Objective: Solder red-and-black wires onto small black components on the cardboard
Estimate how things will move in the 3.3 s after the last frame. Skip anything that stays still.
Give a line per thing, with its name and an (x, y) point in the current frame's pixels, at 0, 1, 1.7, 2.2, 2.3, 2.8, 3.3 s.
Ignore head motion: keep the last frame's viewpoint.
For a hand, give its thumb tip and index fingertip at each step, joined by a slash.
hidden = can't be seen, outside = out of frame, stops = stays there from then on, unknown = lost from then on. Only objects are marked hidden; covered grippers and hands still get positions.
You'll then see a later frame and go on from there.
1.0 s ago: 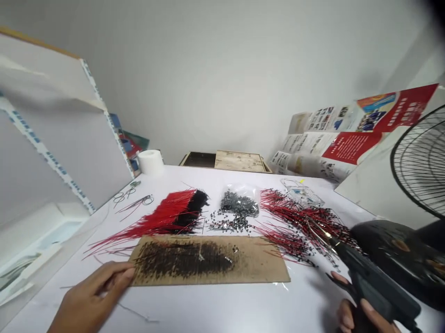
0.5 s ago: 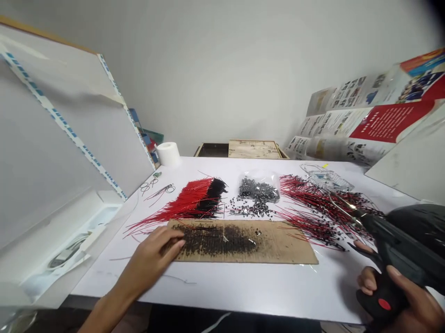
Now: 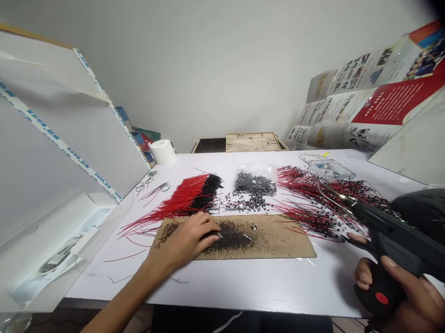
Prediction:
black soldering gun: (395, 242) (389, 239) (389, 239) stops
small silvery metal piece: (220, 235) hidden hidden hidden hidden (251, 243) (249, 241)
left hand: (215, 236)/(218, 234) (246, 234)/(245, 238) (250, 240)/(247, 238) (248, 241)/(249, 243) (248, 243)/(250, 245) (247, 242)/(245, 243) (246, 237)/(243, 240)
right hand: (371, 254)/(372, 275) (367, 251)/(372, 276) (368, 249)/(366, 265) (365, 248)/(363, 262) (366, 248)/(363, 262) (366, 249)/(367, 268) (364, 250)/(366, 265)

